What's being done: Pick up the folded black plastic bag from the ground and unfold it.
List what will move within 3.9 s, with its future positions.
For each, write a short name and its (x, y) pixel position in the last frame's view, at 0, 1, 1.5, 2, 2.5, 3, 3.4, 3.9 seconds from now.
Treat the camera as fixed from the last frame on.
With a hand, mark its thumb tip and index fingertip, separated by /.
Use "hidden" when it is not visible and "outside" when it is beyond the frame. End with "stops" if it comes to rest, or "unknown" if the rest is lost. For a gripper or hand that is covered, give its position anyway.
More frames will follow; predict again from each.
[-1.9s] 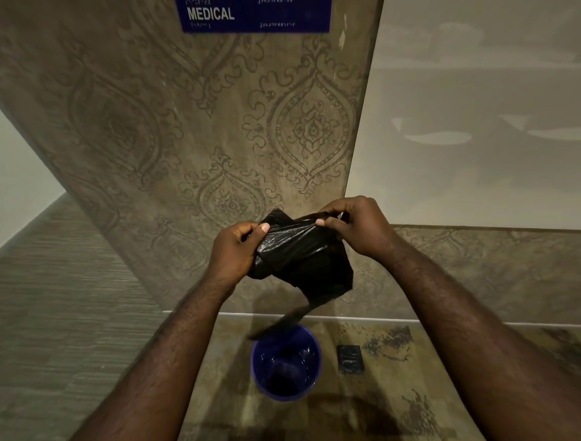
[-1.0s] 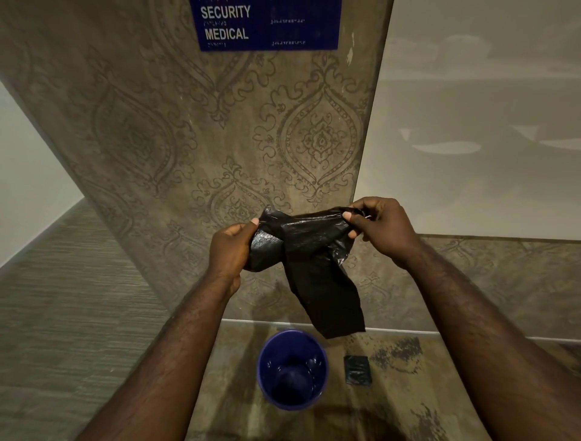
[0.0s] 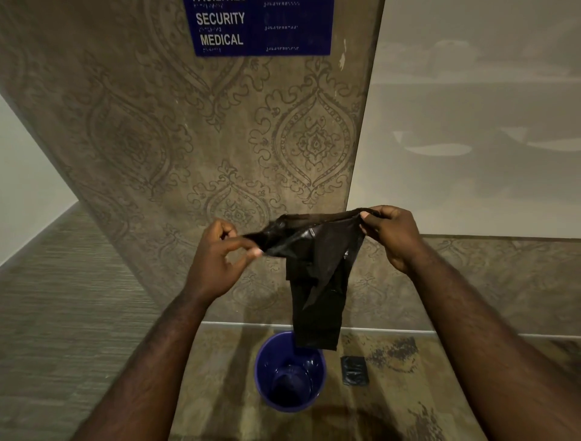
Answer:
black plastic bag: (318, 268) (319, 277) (317, 277) (306, 282) (313, 275) (313, 280) (308, 266) (304, 235)
left hand: (259, 250)/(256, 246) (312, 240)/(307, 217) (292, 235)/(294, 226) (262, 239)/(269, 231) (275, 240)/(279, 226) (274, 253)/(291, 238) (265, 242)/(269, 221) (268, 277)/(270, 244)
right hand: (364, 216)/(357, 215) (332, 210)/(324, 210) (310, 227)/(328, 214) (358, 238)/(350, 220) (332, 242)/(326, 234) (350, 247)/(348, 248) (351, 254)/(351, 248) (335, 256)/(336, 245)

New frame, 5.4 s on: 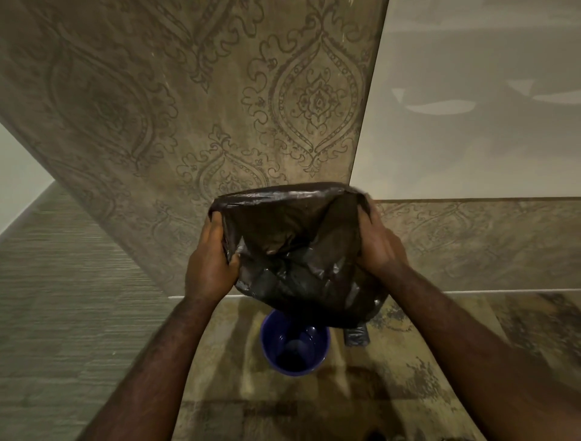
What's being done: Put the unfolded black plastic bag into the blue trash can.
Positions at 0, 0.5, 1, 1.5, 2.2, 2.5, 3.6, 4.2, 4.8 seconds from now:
black plastic bag: (298, 255) (298, 299) (303, 309) (299, 324) (294, 334) (294, 335) (294, 329) (293, 330) (294, 337)
left hand: (242, 251)/(219, 207) (254, 269)/(251, 247) (263, 304)/(256, 274) (268, 321)/(265, 301) (265, 332)/(266, 315) (265, 325)/(264, 315) (268, 340)/(262, 328) (255, 353)/(251, 346) (261, 367)/(257, 355)
right hand: (348, 246)/(352, 207) (337, 285)/(342, 242) (326, 304)/(337, 271) (318, 330)/(325, 304) (314, 328)/(317, 305) (316, 323)/(314, 307) (327, 329)/(323, 317) (333, 346)/(334, 341) (326, 354)/(331, 353)

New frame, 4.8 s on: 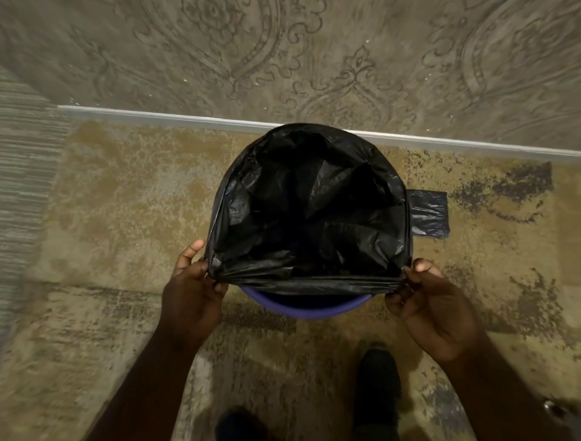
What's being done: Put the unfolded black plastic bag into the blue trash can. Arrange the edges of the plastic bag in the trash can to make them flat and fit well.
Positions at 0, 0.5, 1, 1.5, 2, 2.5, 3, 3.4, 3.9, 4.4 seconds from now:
left hand: (215, 271)/(206, 243) (208, 261)/(236, 251) (224, 281)/(231, 271) (241, 284)/(246, 276) (243, 279)/(250, 270) (279, 302)/(271, 291) (233, 277)/(248, 276) (240, 273)/(242, 259) (250, 263)/(251, 245) (221, 260)/(217, 244)
right hand: (409, 277)/(419, 272) (396, 273)/(395, 281) (386, 267)/(368, 285) (384, 276)/(376, 278) (388, 279)/(370, 276) (385, 276)/(362, 278) (373, 268)/(362, 278) (419, 231)/(412, 233) (413, 206)/(402, 217) (412, 203)/(395, 208)

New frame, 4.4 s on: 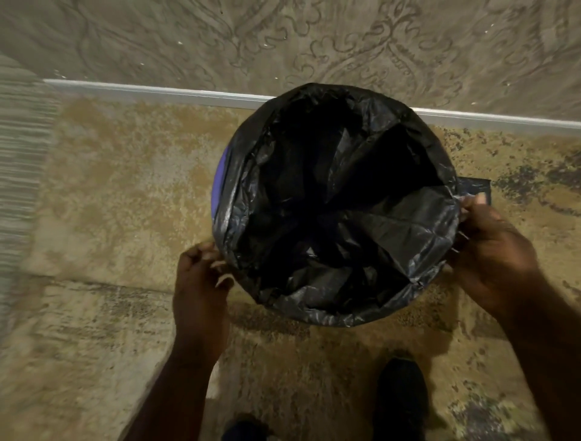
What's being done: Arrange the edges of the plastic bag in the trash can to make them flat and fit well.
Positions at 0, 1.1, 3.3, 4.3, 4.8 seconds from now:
left hand: (223, 264)/(218, 244) (232, 206)/(243, 205) (309, 205)/(309, 201) (291, 124)/(294, 86) unknown
right hand: (468, 197)/(443, 203) (469, 179)/(424, 185) (322, 205)/(325, 201) (343, 118)/(353, 91) unknown

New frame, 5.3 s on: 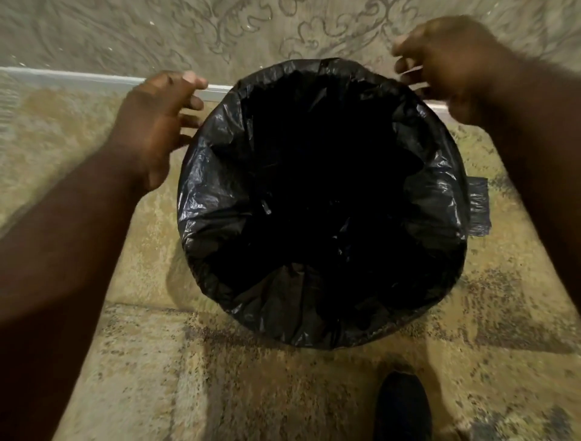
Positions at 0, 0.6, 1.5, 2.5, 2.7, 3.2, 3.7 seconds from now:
black plastic bag: (323, 202) (319, 192) (309, 204) (389, 205) (419, 187) (325, 103) (113, 135)
blue trash can: (323, 204) (323, 204) (323, 204) (540, 110) hidden hidden outside

